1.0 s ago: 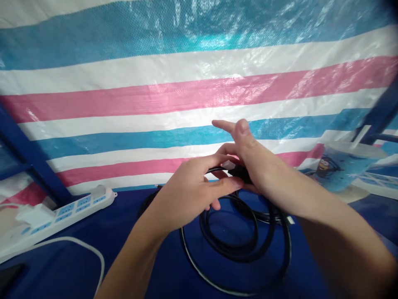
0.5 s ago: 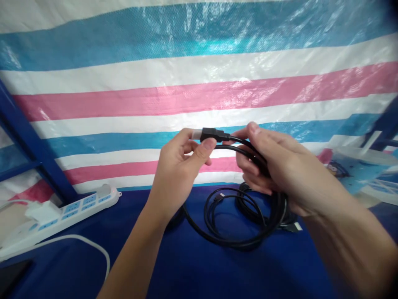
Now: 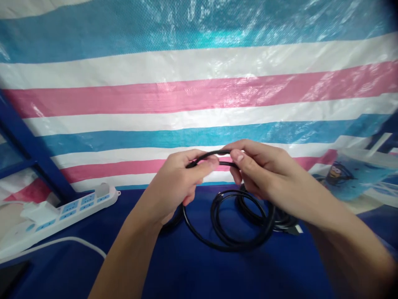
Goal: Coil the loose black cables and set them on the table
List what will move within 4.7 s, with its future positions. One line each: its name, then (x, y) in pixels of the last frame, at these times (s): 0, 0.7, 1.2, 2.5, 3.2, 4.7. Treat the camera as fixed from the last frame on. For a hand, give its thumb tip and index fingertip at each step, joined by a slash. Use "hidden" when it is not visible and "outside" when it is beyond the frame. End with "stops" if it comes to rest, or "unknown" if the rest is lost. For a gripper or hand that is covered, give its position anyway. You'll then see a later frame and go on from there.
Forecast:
black HDMI cable: (228, 201) (223, 184) (217, 160) (245, 215) (245, 202) (247, 189)
left hand: (221, 159)/(221, 164) (206, 135)/(205, 159) (166, 138)/(165, 162) (249, 151)/(216, 205) (237, 128)/(213, 167) (223, 167)/(214, 153)
right hand: (227, 154)/(224, 167) (246, 139)/(225, 139) (291, 113)/(226, 132) (243, 184)/(233, 183) (242, 172)/(231, 168) (241, 169)/(243, 178)

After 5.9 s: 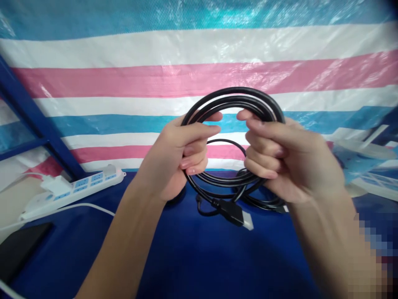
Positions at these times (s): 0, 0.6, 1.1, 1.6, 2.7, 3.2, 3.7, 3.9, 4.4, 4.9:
black HDMI cable: (231, 141) (202, 132) (233, 129) (216, 140) (224, 186) (218, 186) (217, 173) (234, 193) (229, 199) (228, 197)
left hand: (219, 130)/(226, 120) (185, 129)/(174, 140) (215, 132)/(212, 125) (198, 124)/(197, 119) (239, 159)/(231, 173) (232, 150)/(221, 171) (222, 138)/(223, 154) (256, 166)/(248, 186) (245, 171)/(243, 164) (255, 148)/(253, 162)
right hand: (244, 123)/(239, 117) (277, 113)/(217, 122) (249, 136)/(237, 118) (236, 122)/(233, 119) (235, 161)/(231, 162) (242, 188)/(224, 152) (256, 126)/(252, 138) (237, 133)/(230, 142) (219, 129)/(224, 152) unknown

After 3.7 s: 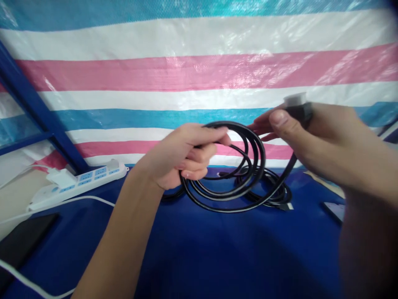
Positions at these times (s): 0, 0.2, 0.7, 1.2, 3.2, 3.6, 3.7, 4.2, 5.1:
black HDMI cable: (224, 166) (243, 186) (236, 192) (236, 189) (346, 123) (275, 153) (256, 167) (247, 205) (242, 176)
left hand: (230, 129)/(232, 146) (267, 158)/(257, 179) (253, 164)/(251, 157) (266, 139)/(263, 153) (201, 133)/(194, 154) (211, 157)/(201, 169) (213, 135)/(211, 152) (252, 191)/(251, 185) (240, 149)/(240, 131)
right hand: (267, 117)/(261, 131) (248, 122)/(239, 134) (228, 119)/(231, 145) unknown

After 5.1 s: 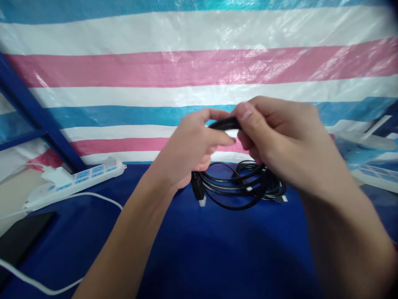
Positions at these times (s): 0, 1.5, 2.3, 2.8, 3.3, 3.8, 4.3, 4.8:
black HDMI cable: (236, 166) (231, 181) (212, 127) (225, 138) (223, 124) (228, 151) (229, 125) (235, 131)
left hand: (234, 140)/(235, 123) (249, 144)/(245, 140) (189, 114)/(173, 128) (225, 129)/(222, 126) (218, 107)/(211, 116) (235, 132)/(215, 138) (211, 100)/(215, 110) (198, 94)/(201, 130)
right hand: (237, 107)/(246, 142) (239, 125)/(228, 142) (308, 92)/(241, 111) (227, 127)/(241, 135) (234, 114)/(234, 112) (228, 130)/(236, 135) (242, 106)/(246, 110) (230, 131)/(228, 129)

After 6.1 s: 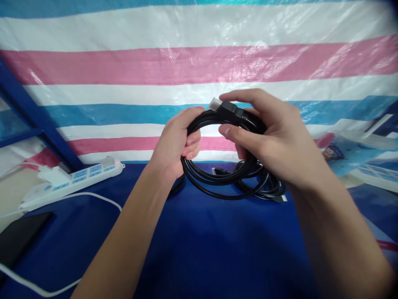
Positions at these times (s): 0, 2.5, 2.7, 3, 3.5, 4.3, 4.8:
black HDMI cable: (225, 152) (216, 161) (218, 161) (224, 143) (257, 114) (224, 139) (206, 151)
left hand: (206, 108)/(202, 123) (246, 140)/(207, 150) (256, 142)/(213, 155) (211, 79)/(201, 129) (268, 196)/(251, 182) (227, 124)/(207, 143) (197, 141)/(192, 153)

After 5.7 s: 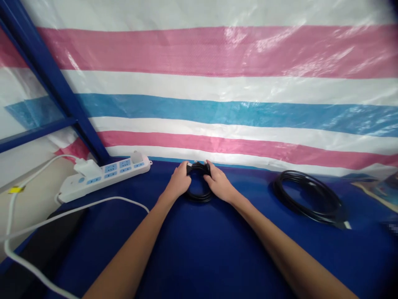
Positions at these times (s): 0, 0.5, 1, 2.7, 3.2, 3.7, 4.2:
black HDMI cable: (198, 178) (198, 179) (202, 181) (245, 206) stops
black HDMI cable: (308, 197) (308, 197) (308, 197) outside (365, 206) outside outside
left hand: (196, 172)/(193, 165) (194, 171)/(191, 164) (189, 171)/(182, 164) (230, 210)/(230, 198) outside unknown
right hand: (200, 175)/(201, 165) (202, 175)/(202, 166) (218, 183)/(219, 172) outside unknown

